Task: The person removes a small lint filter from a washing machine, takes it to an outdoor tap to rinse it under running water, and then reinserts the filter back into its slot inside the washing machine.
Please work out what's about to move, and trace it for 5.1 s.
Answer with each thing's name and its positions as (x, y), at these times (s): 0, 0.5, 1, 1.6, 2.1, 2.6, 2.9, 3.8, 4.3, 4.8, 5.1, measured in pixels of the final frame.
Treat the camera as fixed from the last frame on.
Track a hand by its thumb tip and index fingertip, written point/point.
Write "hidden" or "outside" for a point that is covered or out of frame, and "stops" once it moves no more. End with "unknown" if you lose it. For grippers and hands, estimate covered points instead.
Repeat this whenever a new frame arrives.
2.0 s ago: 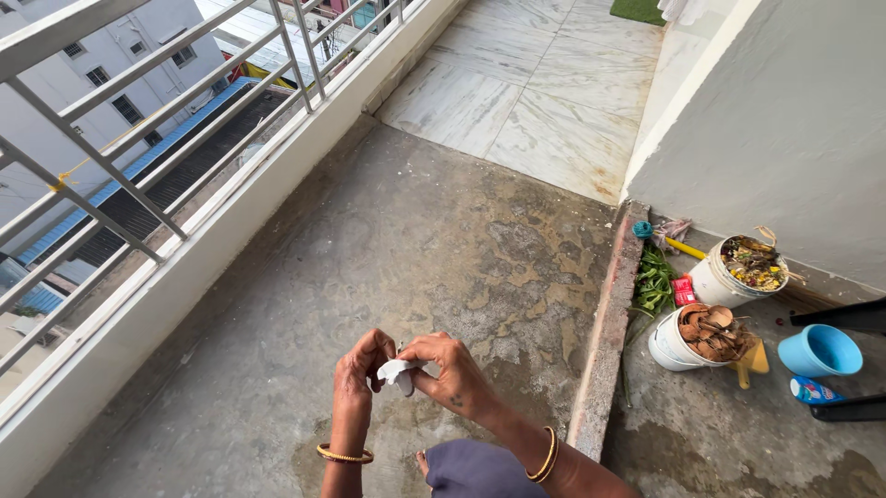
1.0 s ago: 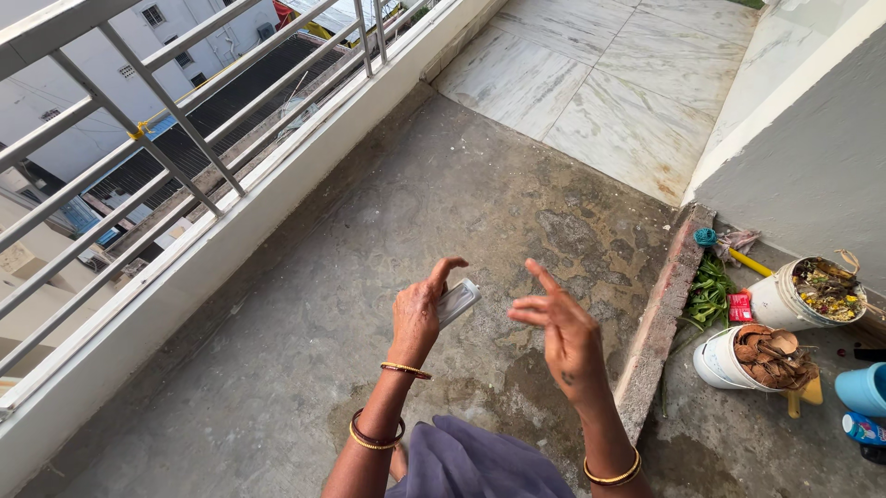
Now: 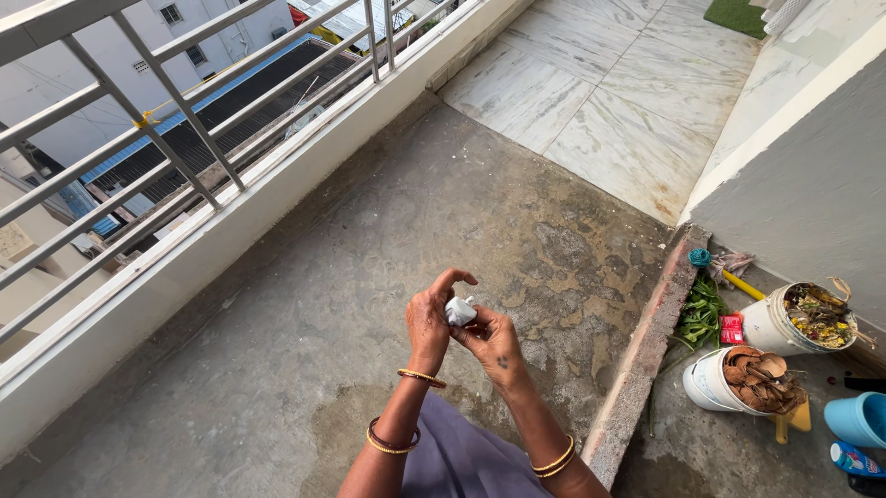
small white lint filter with mesh bag: (460, 311) (421, 302) (499, 352) (478, 349) (400, 339) (380, 434) (435, 468) outside outside outside outside
left hand: (461, 292)/(467, 283) (419, 286)/(433, 266) (512, 331)/(536, 307) (480, 321)/(509, 305) (374, 309)/(408, 283) (354, 406)/(386, 370) (423, 461)/(442, 419) outside outside/(557, 477) outside outside
right hand: (450, 328)/(450, 319) (534, 301)/(518, 271) (537, 326)/(538, 286) (545, 344)/(547, 311) outside/(505, 497) outside/(465, 489) (434, 468)/(446, 445) outside outside outside outside

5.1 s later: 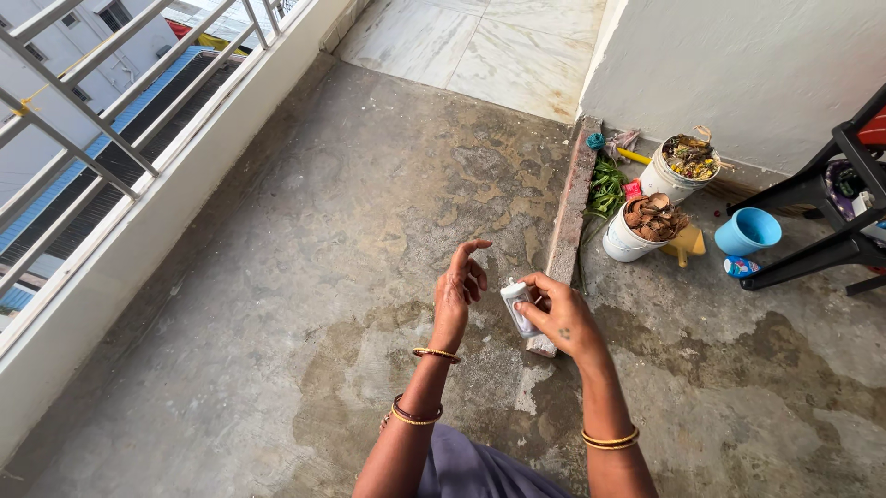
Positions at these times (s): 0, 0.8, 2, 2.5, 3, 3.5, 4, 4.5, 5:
small white lint filter with mesh bag: (521, 307) (572, 325) (696, 261) (851, 320) outside outside outside outside outside
left hand: (449, 271)/(485, 243) (534, 295)/(556, 265) (666, 207)/(681, 190) (787, 295)/(802, 284) (720, 408)/(731, 407) (836, 271)/(835, 271) outside outside outside
right hand: (522, 305)/(521, 288) (579, 325)/(577, 317) (703, 273)/(706, 267) (856, 321)/(846, 308) outside outside outside outside outside

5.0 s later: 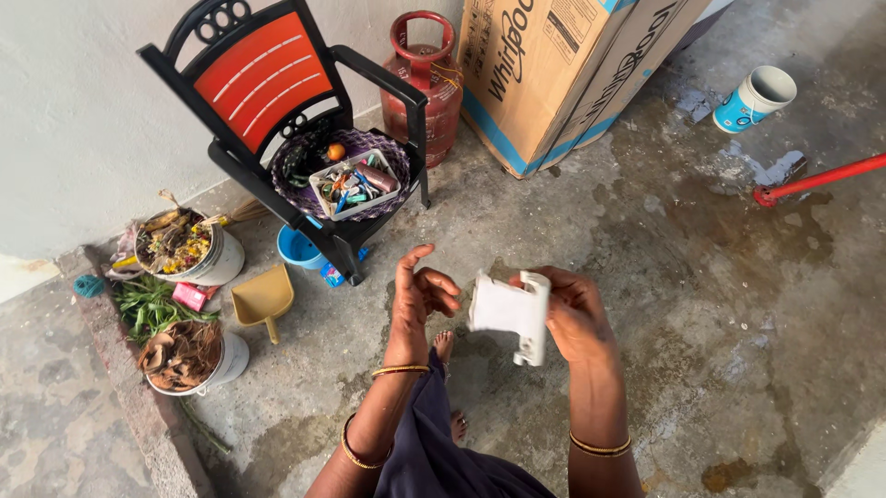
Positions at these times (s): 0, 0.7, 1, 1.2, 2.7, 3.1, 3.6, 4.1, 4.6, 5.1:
small white lint filter with mesh bag: (518, 314) (507, 193) (464, 224) (454, 255) (472, 305) (486, 295) (539, 192) (637, 92) (736, 42) outside
left hand: (401, 304)/(431, 249) (455, 163)/(476, 142) (441, 195)/(450, 172) (433, 247)/(450, 216) (469, 298)/(461, 269) (462, 288)/(476, 260) (527, 160)/(543, 166) (638, 50)/(653, 74) (770, 12)/(752, 29) outside
right hand: (540, 295)/(522, 277) (514, 178)/(509, 174) (469, 221)/(467, 209) (452, 266)/(452, 253) (475, 315)/(478, 305) (483, 306)/(484, 298) (550, 214)/(542, 193) (623, 119)/(625, 114) (732, 61)/(732, 55) (784, 20)/(785, 16)

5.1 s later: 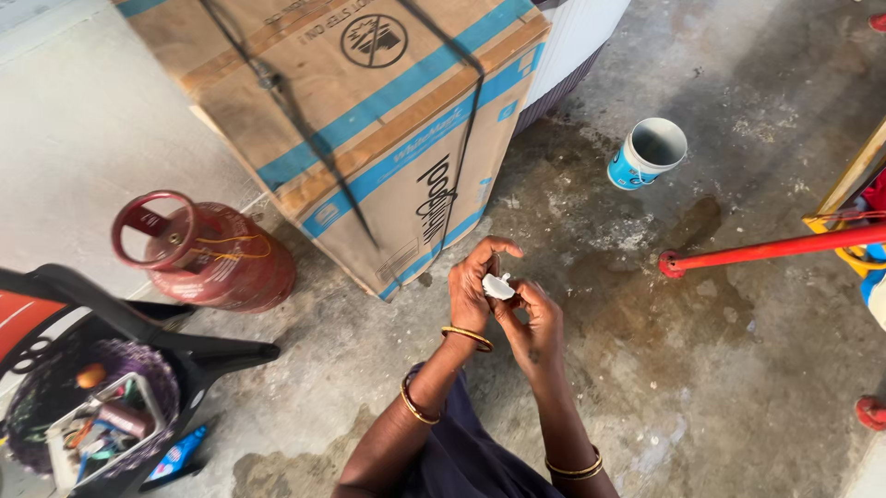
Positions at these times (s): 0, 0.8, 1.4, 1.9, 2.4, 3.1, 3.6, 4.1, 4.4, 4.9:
small white lint filter with mesh bag: (497, 288) (575, 82) outside outside outside outside outside outside outside outside
left hand: (480, 262)/(516, 252) (578, 34)/(594, 70) outside outside outside outside outside outside outside outside
right hand: (494, 300)/(495, 293) (575, 93)/(575, 79) (640, 18)/(640, 17) outside outside outside outside outside outside outside

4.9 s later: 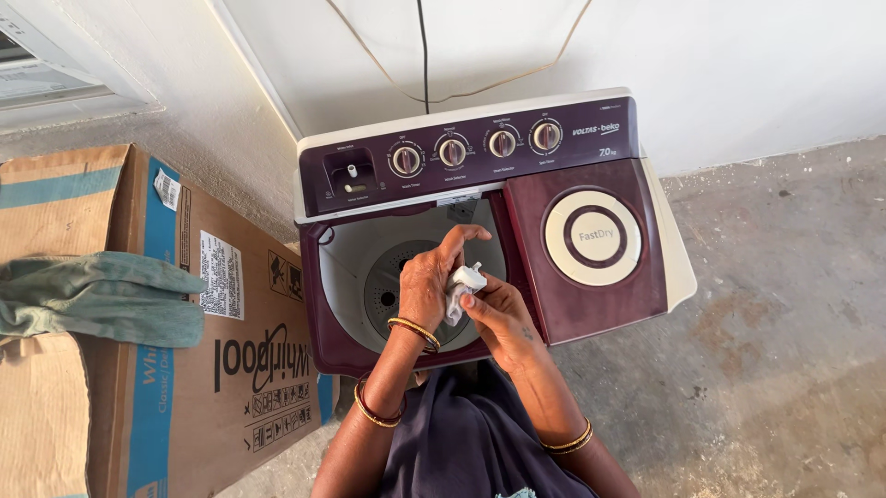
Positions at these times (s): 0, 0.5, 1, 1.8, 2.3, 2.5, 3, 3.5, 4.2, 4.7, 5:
small white lint filter with mesh bag: (464, 288) (444, 266) (436, 241) (432, 236) (435, 247) (458, 245) (452, 236) (428, 234) (444, 234) (442, 229) (432, 234)
left hand: (476, 269)/(480, 233) (458, 252)/(457, 210) (445, 225)/(453, 193) (439, 223)/(457, 192) (444, 218)/(451, 189) (425, 192)/(448, 182) (402, 191)/(436, 186) (382, 197)/(433, 196) (362, 210)/(415, 168) (374, 201)/(427, 178) (417, 198)/(430, 193)
right hand: (467, 298)/(458, 286) (452, 267)/(442, 277) (431, 256)/(429, 241) (421, 257)/(428, 246) (436, 254)/(439, 237) (451, 251)/(459, 232) (445, 250)/(456, 235) (421, 262)/(434, 242) (433, 253)/(447, 222) (433, 249)/(448, 232) (422, 257)/(439, 238)

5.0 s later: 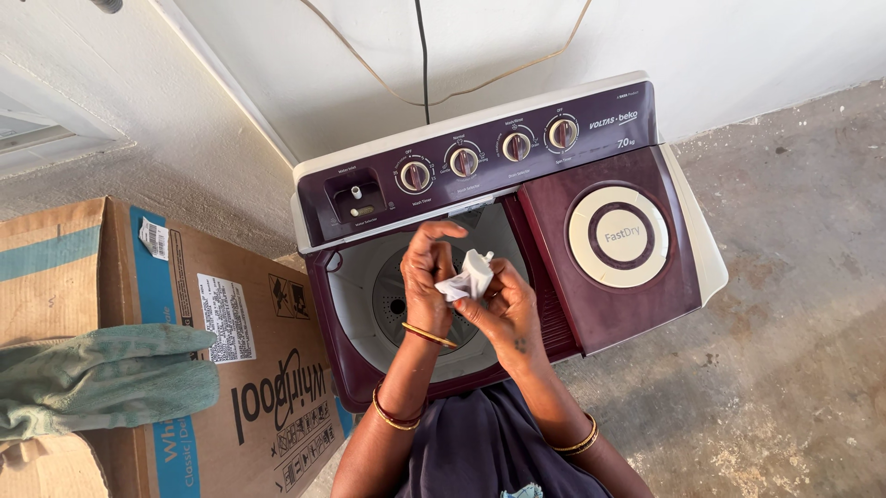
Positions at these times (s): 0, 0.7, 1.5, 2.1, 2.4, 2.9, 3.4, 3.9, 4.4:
small white lint filter with mesh bag: (468, 278) (465, 284) (470, 289) (471, 287) (477, 288) (476, 290) (471, 289) (475, 288) (467, 296)
left hand: (452, 244)/(463, 234) (407, 258)/(460, 232) (399, 273)/(448, 226) (465, 255)/(465, 229) (454, 271)/(459, 264) (425, 264)/(433, 243) (466, 267)/(479, 247) (458, 268)/(471, 246) (461, 264)/(465, 243)
right hand: (457, 301)/(472, 277) (469, 299)/(466, 273) (471, 301)/(472, 270) (470, 301)/(480, 282) (483, 292)/(486, 269) (473, 301)/(483, 277) (458, 315)/(471, 287) (464, 311)/(480, 279) (471, 303)/(480, 280)

